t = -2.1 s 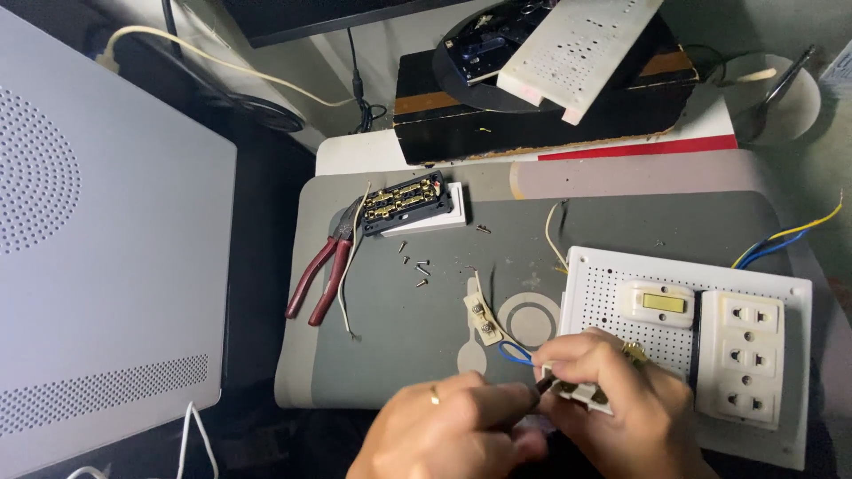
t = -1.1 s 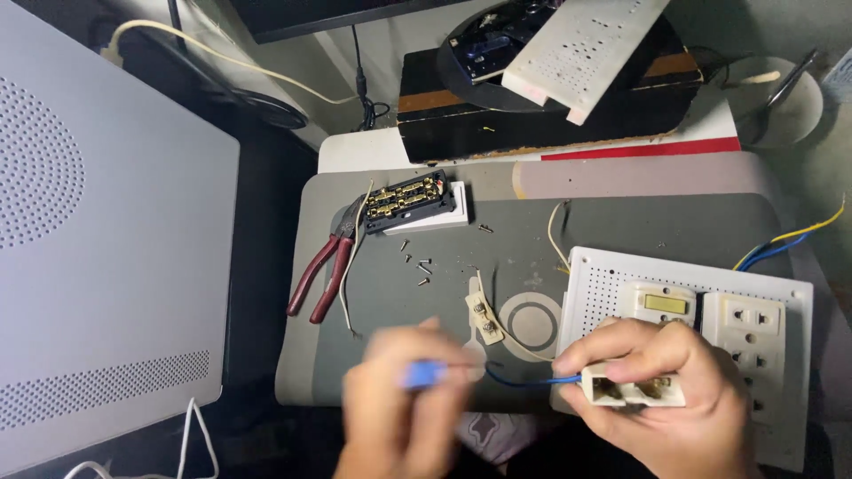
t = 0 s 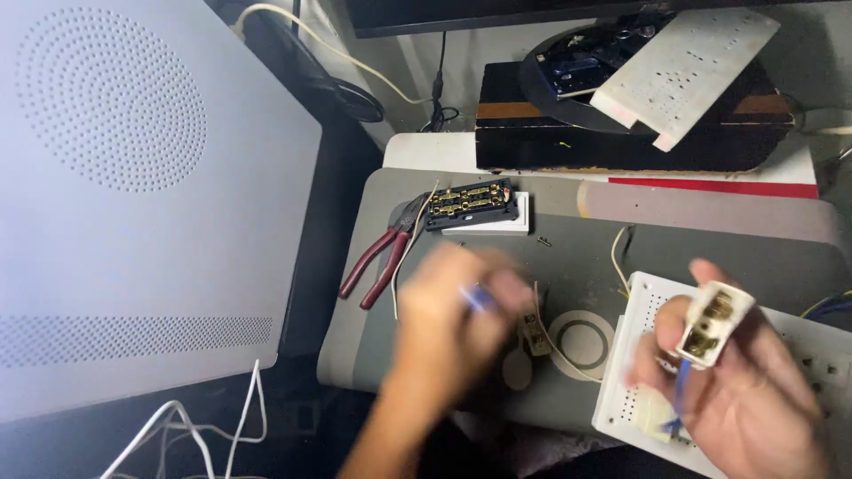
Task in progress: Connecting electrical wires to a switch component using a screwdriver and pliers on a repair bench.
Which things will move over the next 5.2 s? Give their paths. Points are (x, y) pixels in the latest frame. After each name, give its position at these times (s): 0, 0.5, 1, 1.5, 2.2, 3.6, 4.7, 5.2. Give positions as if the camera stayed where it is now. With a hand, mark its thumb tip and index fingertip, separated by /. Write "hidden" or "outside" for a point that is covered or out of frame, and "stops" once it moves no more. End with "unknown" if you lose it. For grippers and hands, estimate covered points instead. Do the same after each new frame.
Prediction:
blue-capped black screwdriver: (477, 299) (409, 225) (469, 300) (509, 290) (511, 339) (510, 289) (599, 390) (585, 386)
cream switch component with blue wire: (712, 325) (706, 373) (714, 372) (788, 366) (678, 406) (649, 405) (625, 403) (625, 404)
short cream wire: (406, 249) (424, 205) (513, 281) (526, 271) (542, 318) (547, 264) (533, 270) (533, 270)
white perforated panel with sockets and switches: (732, 386) (732, 386) (732, 386) (732, 386) (732, 366) (738, 367) (746, 372) (746, 372)
left hand: (520, 288)/(512, 280) (415, 223)/(410, 222) (498, 286)/(502, 298) (536, 286)/(523, 294) (542, 334)/(564, 319) (531, 295)/(519, 273) (578, 426)/(586, 394) (570, 409)/(563, 381)
right hand: (724, 351)/(702, 273) (731, 377)/(661, 285) (687, 393)/(665, 338) (787, 373)/(747, 326) (678, 428)/(636, 387) (625, 383)/(626, 359) (608, 390)/(609, 360) (610, 391)/(604, 360)

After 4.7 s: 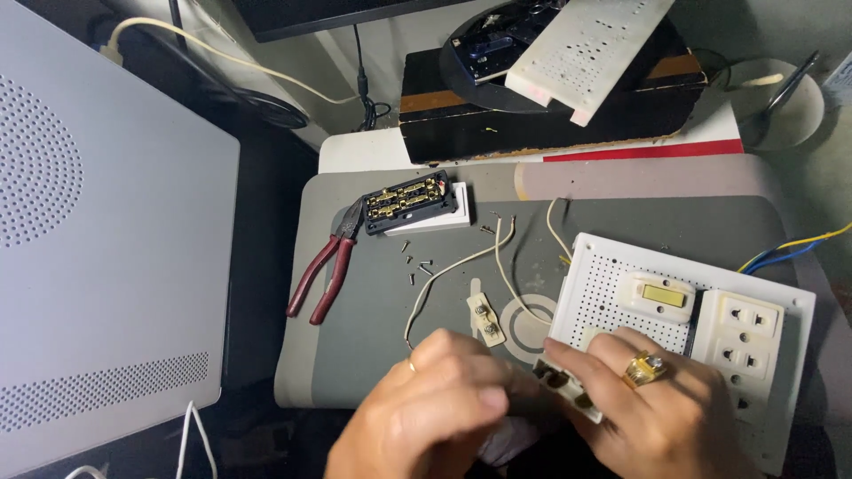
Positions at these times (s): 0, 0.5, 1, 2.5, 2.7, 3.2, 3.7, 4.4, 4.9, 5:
blue-capped black screwdriver: (513, 392) (502, 389) (499, 389) (473, 378) (473, 371) hidden hidden (452, 352) (464, 347) (463, 346)
cream switch component with blue wire: (567, 389) (566, 390) (567, 385) (568, 376) (568, 377) (643, 360) (671, 401) (691, 354) (692, 404) (677, 404)
short cream wire: (442, 273) (442, 273) (442, 273) (442, 273) (442, 273) (444, 270) (474, 255) (532, 361) (540, 347) (538, 343)
left hand: (495, 434)/(498, 399) (491, 414)/(478, 388) (472, 403)/(471, 381) (488, 389)/(469, 362) (486, 401)/(469, 347) (423, 276)/(441, 270) (471, 271)/(456, 266) (489, 349)/(505, 355) (505, 345)/(513, 349) (502, 343)/(514, 345)
right hand: (550, 377)/(550, 347) (550, 380)/(544, 348) (547, 369)/(550, 340) (556, 362)/(548, 336) (545, 360)/(577, 363) (589, 372)/(599, 332) (671, 437)/(646, 394) (601, 389)/(636, 359) (600, 362)/(666, 375) (599, 362)/(649, 382)

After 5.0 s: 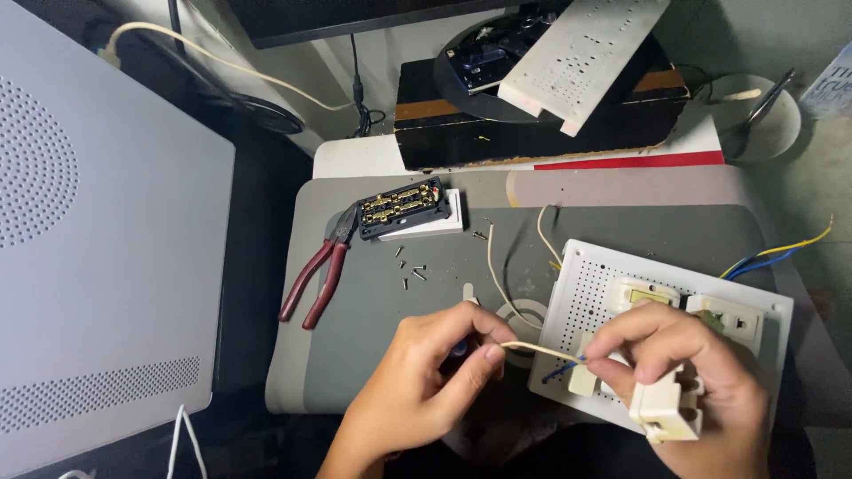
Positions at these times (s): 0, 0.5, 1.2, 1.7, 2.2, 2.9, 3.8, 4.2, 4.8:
blue-capped black screwdriver: (459, 350) hidden hidden hidden (490, 414) hidden (494, 354) (482, 416) (521, 396)
cream switch component with blue wire: (667, 406) (625, 416) (598, 394) (594, 393) (597, 386) (603, 421) (591, 399) (525, 398) (528, 396)
short cream wire: (532, 347) (557, 372) (557, 403) (556, 399) (552, 386) (557, 398) (514, 387) (485, 385) (491, 380)
left hand: (498, 347)/(509, 350) (539, 369)/(544, 370) (543, 401)/(536, 400) (546, 389)/(541, 398) (541, 395)/(530, 397) (537, 399)/(538, 403) (493, 352)/(498, 344) outside (448, 418)/(463, 431)
right hand: (591, 366)/(640, 385) (561, 376)/(604, 403) (562, 414)/(566, 376) (561, 418)/(561, 376) (573, 403)/(573, 372) (563, 397)/(569, 377) (555, 354)/(549, 368) (506, 391)/(500, 382) (509, 393)/(514, 385)

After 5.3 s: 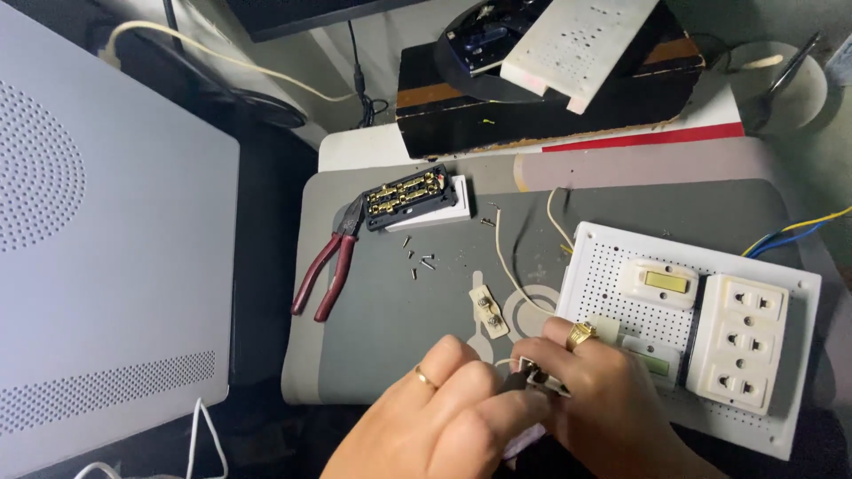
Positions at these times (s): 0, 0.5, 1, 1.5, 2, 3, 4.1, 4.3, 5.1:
blue-capped black screwdriver: (514, 383) (522, 378) hidden hidden hidden hidden hidden (431, 433) (433, 280)
cream switch component with blue wire: (543, 378) (533, 373) (526, 363) (555, 386) (556, 385) hidden (537, 364) (537, 371) (630, 354)
left hand: (533, 410)/(540, 384) (553, 442)/(574, 369) (506, 396)/(550, 359) (545, 419)/(542, 345) (524, 398)/(555, 347) (478, 424)/(513, 432) (449, 414)/(477, 421) (462, 435)/(475, 433) (423, 289)/(422, 277)
right hand: (533, 385)/(520, 366) (533, 366)/(529, 392) (541, 370)/(518, 351) (524, 373)/(531, 381) (539, 364)/(543, 387) (522, 362)/(529, 386) (524, 349)/(520, 361) (528, 372)/(514, 366) (571, 330)/(571, 337)

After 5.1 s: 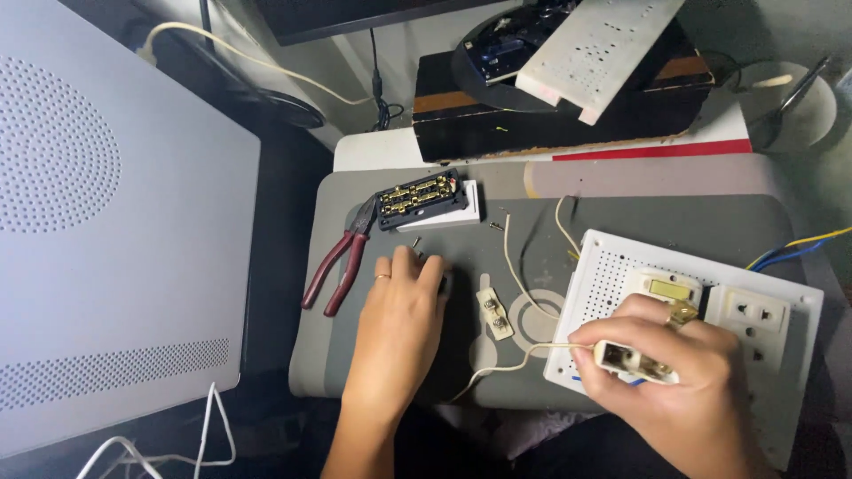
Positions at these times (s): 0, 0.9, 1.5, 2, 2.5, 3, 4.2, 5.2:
blue-capped black screwdriver: (443, 283) (421, 324) (421, 324) (421, 324) (421, 324) (421, 324) (421, 324) (440, 289)
cream switch component with blue wire: (635, 363) (590, 374) (594, 376) (592, 377) (551, 313) (553, 320) (557, 352) (614, 330)
short cream wire: (506, 369) (513, 398) (548, 358) (500, 379) (563, 458) (573, 425) hidden (555, 419)
left hand: (433, 292)/(433, 281) (535, 353)/(531, 350) (539, 358)/(528, 359) (560, 411)/(561, 350) (538, 342)/(525, 324) (536, 353)/(516, 337) (569, 359)/(538, 326) (443, 309)/(422, 309)
right hand: (578, 338)/(578, 344) (553, 379)/(570, 351) (558, 387)/(575, 352) (568, 390)/(580, 355) (530, 373)/(534, 314) (541, 366)/(527, 338) (607, 382)/(557, 310) (631, 324)/(579, 346)

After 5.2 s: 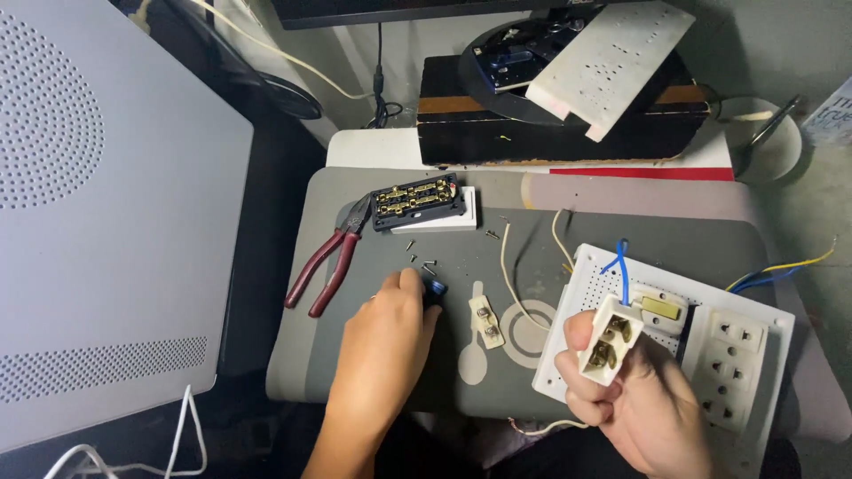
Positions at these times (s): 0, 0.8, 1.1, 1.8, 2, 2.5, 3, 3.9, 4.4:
blue-capped black screwdriver: (433, 291) (474, 402) (510, 415) (558, 392) (552, 395) (558, 406) (573, 388) (596, 373) (489, 366)
cream switch component with blue wire: (610, 341) (592, 342) (591, 346) (652, 362) (673, 350) (681, 374) (677, 378) (661, 341) (623, 365)
short cream wire: (549, 427) (544, 426) (545, 424) (605, 433) (605, 428) (608, 426) hidden hidden (579, 433)
left hand: (434, 312)/(413, 311) (466, 427)/(411, 390) (514, 437)/(485, 439) (537, 393)/(563, 380) (537, 412)/(554, 380) (543, 419)/(562, 389) (562, 394)/(593, 384) (562, 402)/(587, 353) (536, 400)/(532, 337)
right hand: (628, 336)/(573, 355) (610, 333)/(563, 355) (617, 337)/(557, 361) (674, 377)/(623, 348) (704, 357)/(628, 349) (691, 363)/(644, 348) (696, 386)/(659, 345) (678, 363)/(642, 327) (648, 361)/(589, 384)

